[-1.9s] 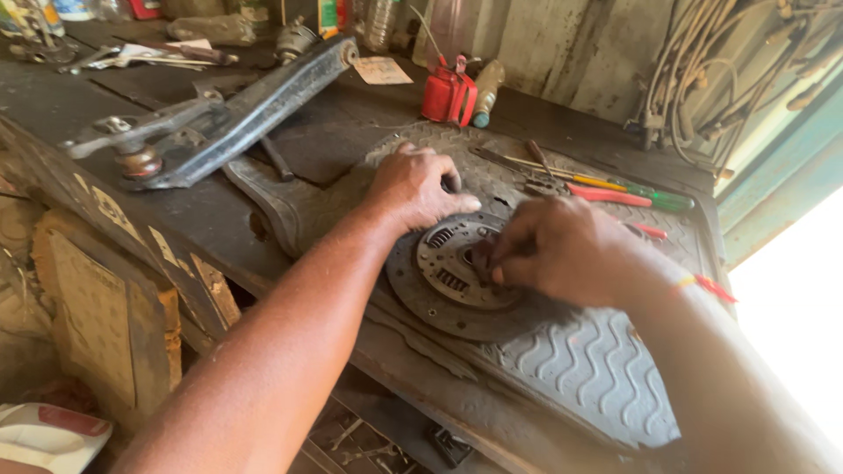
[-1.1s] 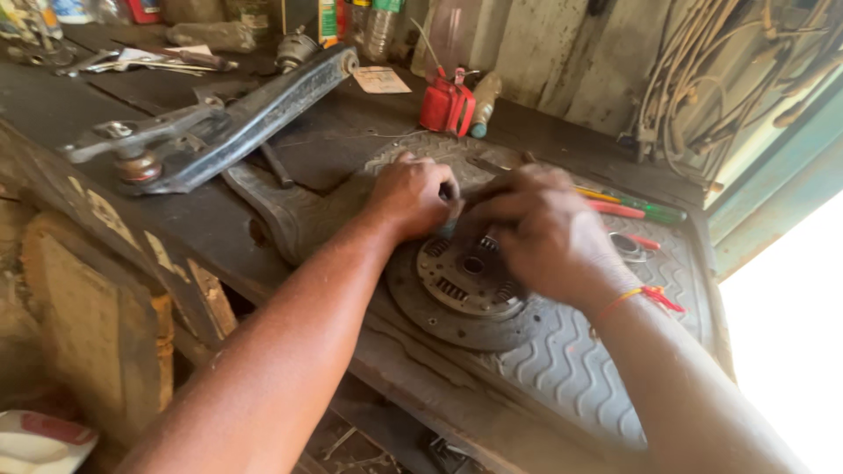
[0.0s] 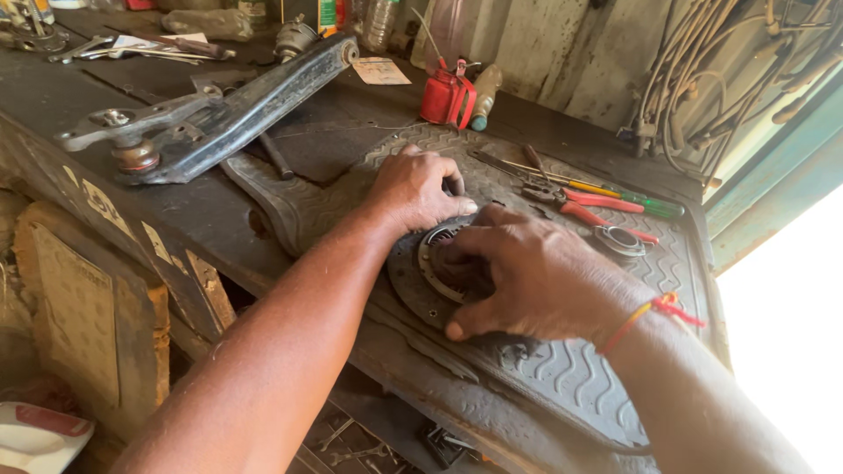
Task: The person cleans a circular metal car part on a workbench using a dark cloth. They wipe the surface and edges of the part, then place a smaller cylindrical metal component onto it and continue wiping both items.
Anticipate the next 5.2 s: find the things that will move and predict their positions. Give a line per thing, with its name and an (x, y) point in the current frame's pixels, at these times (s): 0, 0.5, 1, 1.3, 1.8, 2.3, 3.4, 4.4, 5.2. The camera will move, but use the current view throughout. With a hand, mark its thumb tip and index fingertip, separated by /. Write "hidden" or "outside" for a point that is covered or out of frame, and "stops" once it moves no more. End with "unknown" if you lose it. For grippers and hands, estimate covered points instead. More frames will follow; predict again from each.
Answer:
dark cloth: (464, 270) (538, 213) (483, 284) (506, 193) (561, 153) (571, 151) (533, 168) (415, 239) (555, 197)
round metal clutch disc: (458, 267) (486, 252) (477, 253) (486, 249) stops
left hand: (469, 212)/(454, 196) (475, 197)/(466, 190) (485, 221)/(465, 201) (477, 193)/(461, 187) (487, 179)/(456, 185) (484, 180)/(453, 182) (444, 165)/(446, 163) (449, 138)/(447, 161) (456, 172)/(441, 172)
right hand: (453, 323)/(451, 250) (546, 230)/(535, 213) (486, 301)/(489, 287) (525, 205)/(519, 188) (592, 163)/(597, 143) (597, 160)/(605, 142) (556, 179)/(564, 160) (431, 264)/(416, 248) (559, 192)/(557, 176)

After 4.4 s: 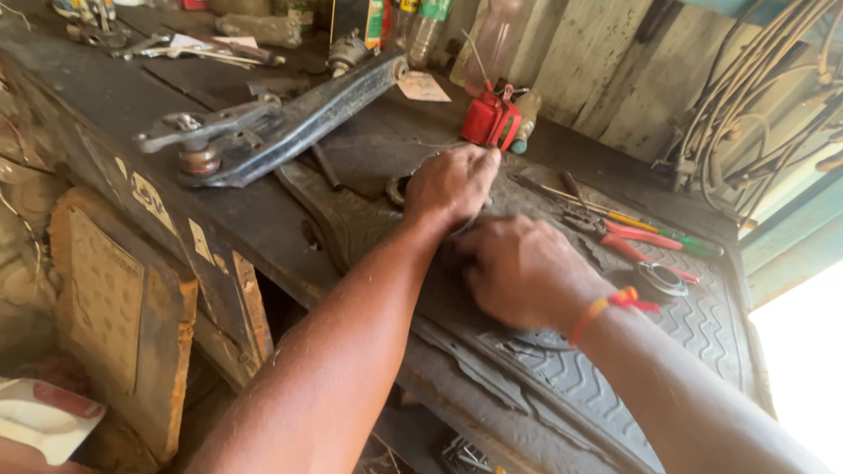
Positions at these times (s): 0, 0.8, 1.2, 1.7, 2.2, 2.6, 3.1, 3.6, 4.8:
dark cloth: (458, 250) (596, 218) (587, 216) (532, 222) (535, 221) (535, 217) (646, 159) (669, 147) (550, 239)
round metal clutch disc: (526, 271) (526, 271) (526, 271) (526, 271) (526, 271) (526, 271) (526, 271) (522, 270) (504, 239)
left hand: (496, 152)/(488, 173) (499, 186)/(482, 184) (502, 192)/(487, 189) (501, 194)/(484, 189) (501, 197)/(483, 192) (501, 197)/(481, 193) (505, 199)/(488, 192) (528, 255)/(538, 223) (504, 223)/(499, 194)
right hand: (474, 278)/(457, 260) (602, 214)/(600, 197) (613, 214)/(604, 190) (549, 244)/(539, 219) (546, 235)/(540, 211) (547, 235)/(542, 211) (658, 174)/(657, 156) (699, 167)/(704, 144) (569, 251)/(563, 247)

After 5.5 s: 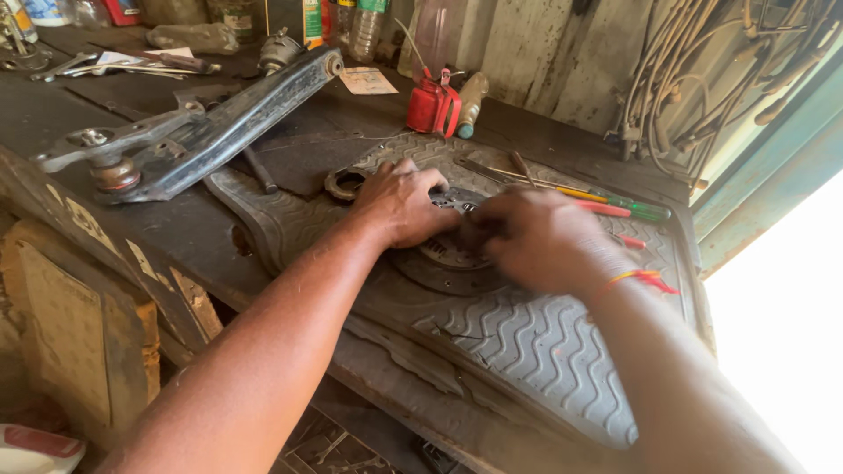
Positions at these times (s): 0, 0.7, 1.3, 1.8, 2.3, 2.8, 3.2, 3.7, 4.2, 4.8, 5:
dark cloth: (474, 234) (479, 194) (493, 199) (483, 210) (481, 211) (413, 246) (402, 250) (486, 197) (486, 187) (446, 266) (493, 228)
left hand: (454, 220)/(440, 187) (451, 162)/(434, 187) (458, 164)/(443, 179) (462, 164)/(441, 196) (457, 159)/(444, 191) (428, 133)/(446, 156) (425, 126)/(446, 150) (426, 127)/(447, 152) (428, 129)/(447, 145) (431, 131)/(447, 151) (434, 133)/(451, 160)
right hand: (491, 247)/(472, 219) (507, 215)/(481, 193) (520, 212)/(500, 189) (504, 225)/(482, 208) (503, 224)/(483, 209) (441, 262)/(417, 243) (422, 276)/(398, 273) (501, 211)/(478, 188) (501, 200)/(480, 180) (452, 267)/(440, 257) (497, 234)/(485, 234)

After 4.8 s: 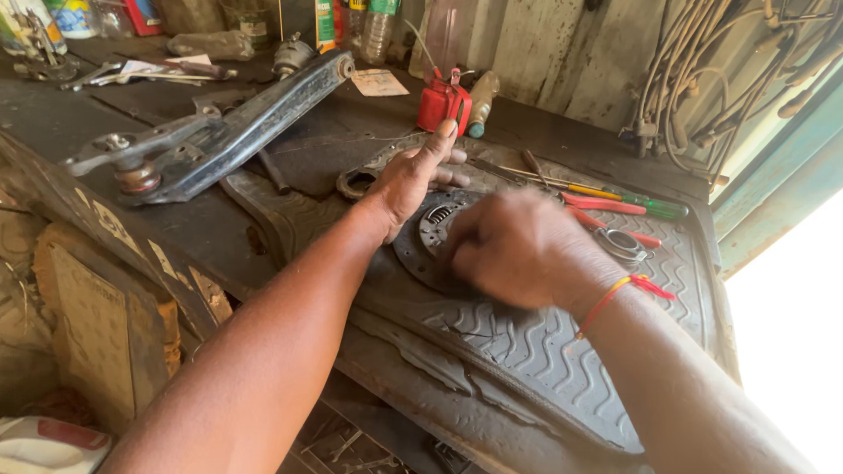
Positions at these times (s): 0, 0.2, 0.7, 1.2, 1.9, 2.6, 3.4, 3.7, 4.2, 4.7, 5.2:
dark cloth: (458, 261) (506, 222) (442, 233) (454, 243) (462, 202) (498, 204) stops
right hand: (464, 262)/(452, 252) (509, 228)/(497, 229) (452, 251)/(435, 219) (471, 237)/(452, 226) (477, 221)/(456, 209) (518, 220)/(493, 205) (499, 208)/(513, 216) (495, 211)/(510, 217) (496, 212)/(503, 210) stops

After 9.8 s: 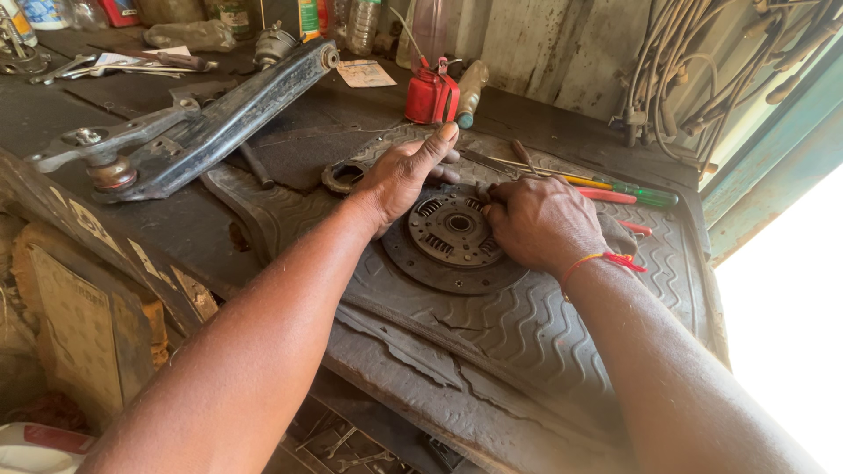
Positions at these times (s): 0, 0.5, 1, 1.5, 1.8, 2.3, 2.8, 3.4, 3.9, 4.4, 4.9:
dark cloth: (487, 195) (488, 196) (488, 195) (487, 195) (486, 195) (487, 195) (488, 196) (491, 193) (458, 223) (439, 212) (467, 240)
right hand: (491, 209)/(491, 199) (491, 209)/(491, 200) (492, 209)/(492, 200) (490, 209)/(493, 202) (490, 208)/(493, 201) (491, 207)/(491, 199) (493, 210)/(491, 200) (507, 189)/(487, 177) (468, 232)/(452, 217) (459, 235)/(430, 216) (499, 253)/(474, 247)

